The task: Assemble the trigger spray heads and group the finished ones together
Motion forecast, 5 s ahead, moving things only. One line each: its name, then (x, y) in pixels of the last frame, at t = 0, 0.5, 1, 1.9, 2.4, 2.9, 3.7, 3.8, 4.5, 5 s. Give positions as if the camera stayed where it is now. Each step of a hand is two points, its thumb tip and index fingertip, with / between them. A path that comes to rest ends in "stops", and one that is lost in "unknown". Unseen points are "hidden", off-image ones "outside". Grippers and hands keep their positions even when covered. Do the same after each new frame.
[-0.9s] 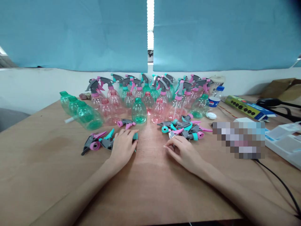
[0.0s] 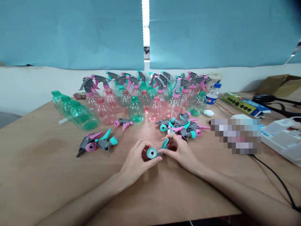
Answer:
teal and grey spray head: (157, 151) (158, 150) (161, 157) (154, 146) (154, 155) (161, 165) (163, 162) (162, 164) (163, 166) (162, 167)
left hand: (160, 158)/(154, 153) (156, 159)/(158, 151) (164, 171)/(164, 161) (152, 146)/(151, 135) (156, 156)/(155, 144) (162, 163)/(161, 156) (153, 162)/(162, 154) (154, 161)/(162, 156) (154, 155)/(160, 157) (154, 154)/(158, 158)
right hand: (159, 152)/(163, 144) (161, 148)/(162, 145) (161, 150)/(166, 152) (158, 164)/(159, 161) (160, 163)/(163, 138) (163, 160)/(154, 150) (160, 162)/(157, 150) (160, 163)/(156, 152) (157, 165)/(151, 156) (155, 167)/(152, 160)

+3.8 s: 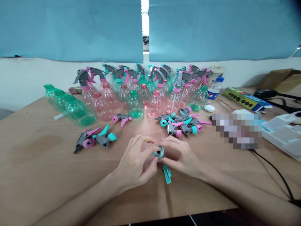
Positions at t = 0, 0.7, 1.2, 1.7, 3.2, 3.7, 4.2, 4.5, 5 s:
teal and grey spray head: (162, 161) (163, 163) (162, 164) (161, 165) (160, 171) (162, 159) (162, 162) stops
left hand: (155, 158)/(162, 152) (154, 151)/(160, 153) (155, 150)/(158, 155) (154, 150)/(157, 158) (152, 157)/(154, 163) (138, 134)/(142, 138) (150, 147)/(153, 148) (154, 156)/(161, 155) (155, 165)/(163, 159)
right hand: (160, 159)/(156, 148) (157, 161)/(151, 152) (155, 164)/(152, 156) (155, 168)/(152, 156) (153, 172)/(153, 164) (156, 162)/(155, 153) (157, 166)/(156, 153) (158, 165)/(157, 153) (159, 165)/(158, 154)

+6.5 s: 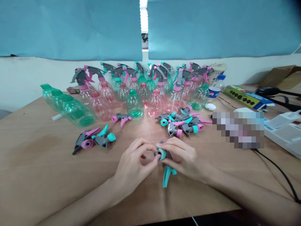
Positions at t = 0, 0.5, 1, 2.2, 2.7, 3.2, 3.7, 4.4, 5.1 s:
teal and grey spray head: (165, 162) (165, 161) (165, 159) (165, 161) (166, 152) (177, 132) (182, 131) (188, 131) (188, 131)
teal and grey spray head: (103, 137) (103, 137) (103, 137) (103, 137) (103, 137) (103, 137) (103, 140) (118, 154) (148, 137)
pink and grey spray head: (121, 118) (121, 118) (121, 118) (121, 118) (121, 118) (121, 118) (121, 118) (118, 126) (128, 130)
pink and grey spray head: (85, 141) (85, 141) (85, 141) (85, 141) (85, 141) (85, 141) (85, 141) (93, 141) (99, 141)
left hand: (156, 155)/(158, 155) (157, 153)/(159, 151) (157, 153)/(156, 154) (154, 155)/(162, 153) (149, 149)/(158, 146) (140, 151)/(146, 150) (104, 143)/(109, 135) (121, 159)/(122, 155) (151, 145)/(150, 138)
right hand: (162, 159)/(157, 148) (162, 158)/(158, 147) (162, 156)/(157, 147) (162, 159)/(158, 148) (164, 151)/(161, 139) (175, 129)/(173, 120) (158, 131)/(156, 126) (118, 133)/(113, 130) (156, 147)/(155, 129)

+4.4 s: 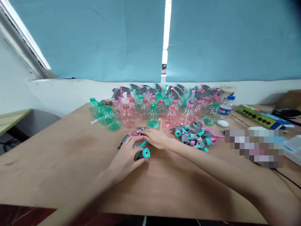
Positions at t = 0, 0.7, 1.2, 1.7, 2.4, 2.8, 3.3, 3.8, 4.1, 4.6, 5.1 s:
teal and grey spray head: (142, 153) (168, 141) (179, 151) (180, 149) (180, 151) (180, 151) (178, 151) (178, 152) (177, 152) (177, 153) (179, 146)
pink and grey spray head: (141, 131) (154, 133) stops
left hand: (145, 157)/(145, 154) (171, 147)/(169, 142) (179, 156)/(181, 154) (171, 148)/(174, 146) (176, 156)/(180, 152) (175, 153)/(180, 153) (171, 151)/(178, 151) (176, 154)/(178, 153) (175, 152)/(176, 154) stops
right hand: (142, 137)/(137, 134) (177, 147)/(175, 134) (177, 159)/(174, 146) (178, 156)/(178, 148) (180, 156)/(176, 150) (179, 157)/(176, 152) (178, 156)/(176, 149) (178, 158)/(175, 151) (178, 158)/(175, 151) (177, 159)/(175, 152) (179, 152)/(177, 146)

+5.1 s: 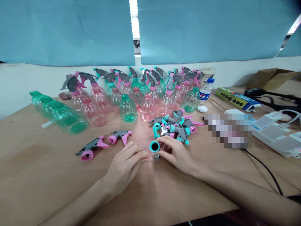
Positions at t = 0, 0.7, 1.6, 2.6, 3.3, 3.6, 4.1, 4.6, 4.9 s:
teal and grey spray head: (155, 146) (153, 154) (153, 154) (153, 154) (154, 153) (153, 157) (155, 154) (153, 156) (155, 153)
left hand: (147, 158)/(149, 160) (143, 153)/(147, 151) (148, 165)/(154, 163) (149, 161)/(153, 161) (152, 164)/(154, 163) (152, 164)/(154, 159) (148, 163)/(153, 160) (151, 164)/(154, 161) (152, 163)/(158, 157)
right hand: (155, 153)/(153, 145) (153, 165)/(151, 154) (154, 161)/(151, 153) (154, 161)/(152, 153) (157, 160)/(153, 152) (156, 164)/(153, 157) (156, 162)/(153, 154) (155, 165)/(152, 156) (156, 158)/(153, 151)

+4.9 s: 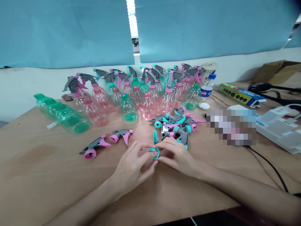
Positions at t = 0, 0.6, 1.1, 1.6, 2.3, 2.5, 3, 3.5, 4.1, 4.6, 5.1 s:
teal and grey spray head: (155, 151) (179, 120) (180, 118) stops
pink and grey spray head: (121, 135) (121, 135) (120, 138) (140, 159) (154, 163) (154, 162) (155, 161) (157, 163) (155, 163) (154, 166) (161, 151)
left hand: (153, 161)/(158, 155) (134, 141)/(139, 140) (116, 144)/(117, 139) (139, 152)/(138, 145) (153, 167)/(151, 158) (154, 167)/(155, 162) (146, 162)/(155, 155) (150, 163)/(158, 154) (148, 157)/(152, 160) (149, 161)/(154, 163) (145, 157)/(146, 160)
right hand: (156, 156)/(153, 150) (176, 124)/(174, 115) (156, 152)/(153, 142) (157, 153)/(155, 143) (159, 159)/(158, 151) (159, 159)/(157, 151) (158, 158)/(158, 151) (159, 157)/(157, 152) (158, 160)/(154, 157) (157, 164)/(152, 161) (161, 148)/(160, 140)

